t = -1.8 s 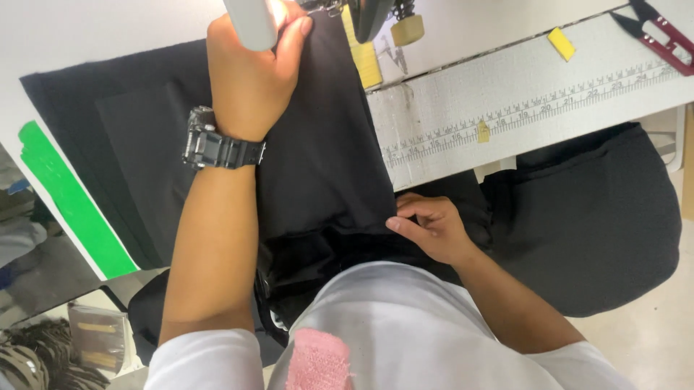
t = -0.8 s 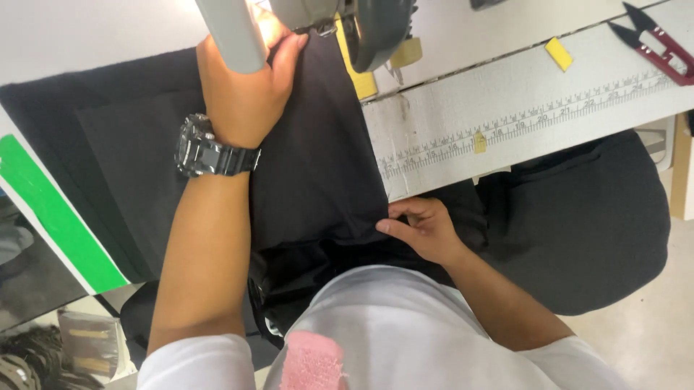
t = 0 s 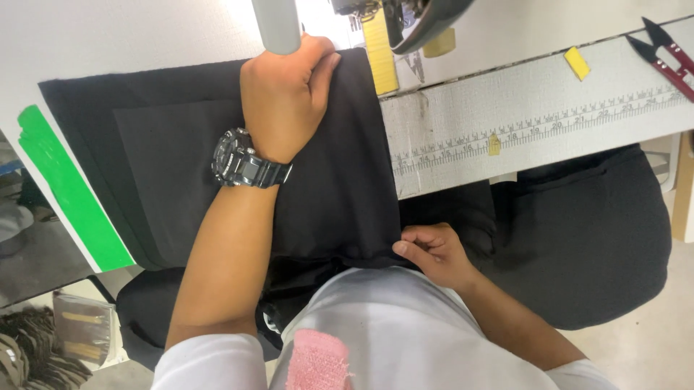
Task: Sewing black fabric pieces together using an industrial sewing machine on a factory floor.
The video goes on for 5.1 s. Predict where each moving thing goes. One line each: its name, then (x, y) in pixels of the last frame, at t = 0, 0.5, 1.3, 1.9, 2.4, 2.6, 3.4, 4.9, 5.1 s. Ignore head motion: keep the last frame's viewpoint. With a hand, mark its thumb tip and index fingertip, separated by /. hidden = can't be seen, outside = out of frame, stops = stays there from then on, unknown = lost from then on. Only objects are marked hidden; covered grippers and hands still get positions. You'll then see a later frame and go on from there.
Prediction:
black fabric piece: (228, 165) (221, 146) (226, 158) (225, 159) (222, 154) (220, 141) (182, 90) (246, 136) (243, 122)
left hand: (332, 49)/(323, 64) (325, 18)/(319, 30) (366, 146)/(338, 95) (330, 137)/(326, 153) (335, 137)/(341, 107) (332, 116)/(336, 84) outside unknown
right hand: (396, 242)/(418, 258) (395, 224)/(417, 242) (394, 231)/(400, 217) (393, 235)/(399, 218) (391, 242)/(392, 221) (390, 226)/(389, 204) (371, 118)/(371, 115) (399, 202)/(409, 177) (397, 194)/(397, 183)

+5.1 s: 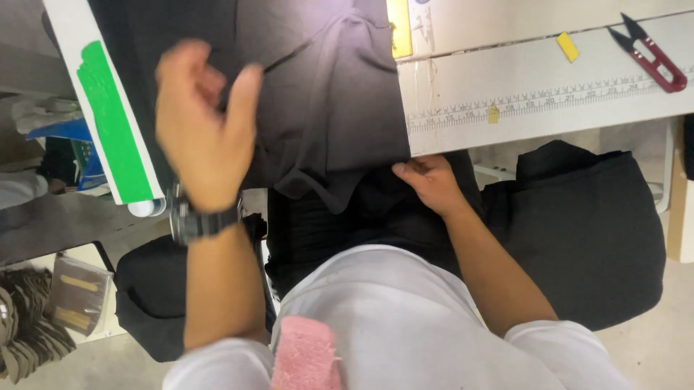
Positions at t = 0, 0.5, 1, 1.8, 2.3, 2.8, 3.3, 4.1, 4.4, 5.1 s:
black fabric piece: (266, 92) (264, 108) (259, 107) (266, 121) (267, 136) (264, 130) (262, 136) (246, 112) (249, 109) (257, 100)
left hand: (254, 73)/(209, 58) (143, 130)/(143, 141) (172, 102)/(143, 108) (193, 146)/(162, 135) (196, 136)/(151, 131) (196, 137)/(152, 133) (196, 137)/(150, 129) (348, 138)/(323, 92) (277, 88)/(265, 86) (319, 107)/(307, 74)
right hand: (400, 172)/(401, 163) (394, 182)/(413, 176) (395, 182)/(409, 177) (389, 186)/(399, 192) (385, 208)/(392, 198) (396, 181)/(385, 175) (388, 203)/(396, 188) (391, 211)/(397, 190) (391, 209)/(396, 191) (395, 208)/(401, 184)

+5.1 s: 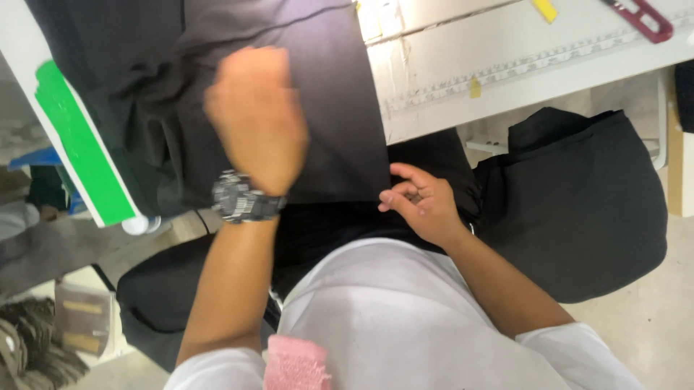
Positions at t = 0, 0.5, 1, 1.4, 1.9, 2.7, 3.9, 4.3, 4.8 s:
black fabric piece: (228, 97) (223, 93) (211, 66) (198, 39) outside outside outside outside (190, 111)
left hand: (293, 98)/(274, 64) (355, 133)/(318, 75) (357, 110)/(303, 29) (348, 65)/outside outside (339, 16)/outside outside outside (341, 179)/(322, 119)
right hand: (384, 196)/(388, 170) (387, 203)/(394, 166) (379, 160)/(378, 132) (366, 109)/(358, 96) (358, 39)/(346, 32) (353, 37)/(349, 25) (360, 76)/(370, 57) (361, 80)/(370, 62) (406, 131)/(411, 114)

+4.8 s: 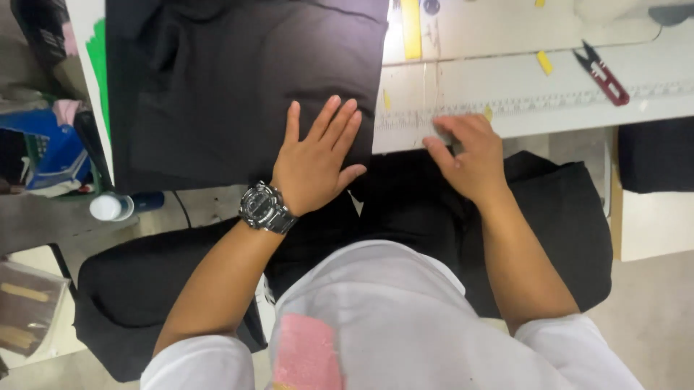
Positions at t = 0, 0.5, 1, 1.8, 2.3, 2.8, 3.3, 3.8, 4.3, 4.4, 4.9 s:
black fabric piece: (244, 87) (243, 106) (236, 100) (251, 94) (258, 67) (264, 34) (263, 36) (259, 43) (259, 47) (259, 48) (260, 59)
left hand: (366, 173)/(359, 117) (354, 161)/(369, 143) (354, 63)/(366, 61) (371, 41)/(361, 32) (373, 8)/outside outside outside (384, 4)/outside (385, 19)/outside (384, 19)/outside (390, 47)/outside
right hand: (427, 140)/(434, 126) (423, 134)/(432, 123) (360, 194)/(360, 163) (386, 178)/(396, 160) (397, 155)/(391, 138) (399, 144)/(391, 126) (399, 147)/(390, 129) (399, 156)/(391, 136) (398, 167)/(389, 148) stops

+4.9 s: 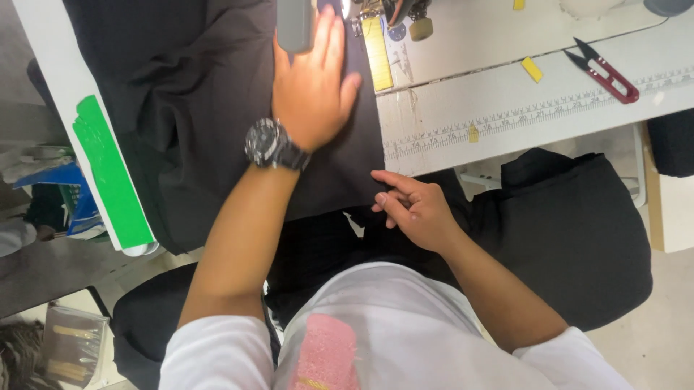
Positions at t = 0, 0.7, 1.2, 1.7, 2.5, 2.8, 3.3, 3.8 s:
black fabric piece: (228, 114) (234, 129) (231, 113) (223, 99) (210, 72) (206, 62) (200, 51) (199, 56)
left hand: (360, 76)/(341, 22) (367, 162)/(346, 107) (367, 155)/(343, 95) (362, 129)/(337, 71) (355, 89)/(327, 21) (351, 74)/(324, 3) (347, 54)/outside (351, 67)/outside
right hand: (380, 198)/(373, 174) (383, 199)/(379, 180) (384, 187)/(377, 169) (384, 173)/(372, 148) (376, 135)/(369, 110) (374, 124)/(368, 97) (369, 104)/(365, 74) (383, 132)/(386, 115)

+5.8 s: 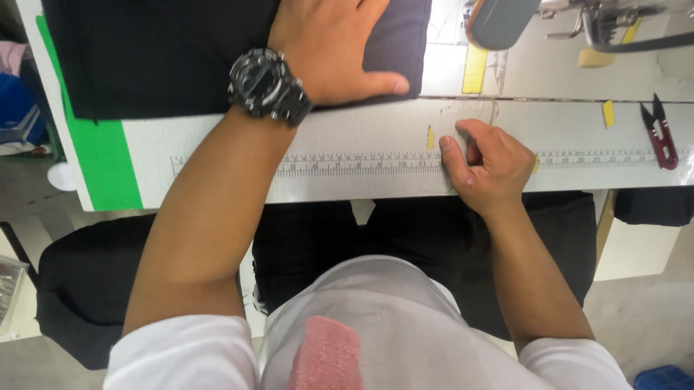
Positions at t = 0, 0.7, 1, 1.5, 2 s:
red thread snips: (659, 133) (659, 133) (645, 131) (543, 125) hidden
right hand: (449, 136)/(459, 129) (656, 120)/(678, 110) (641, 135)/(652, 127) (556, 121)/(540, 109) (395, 147)/(420, 86)

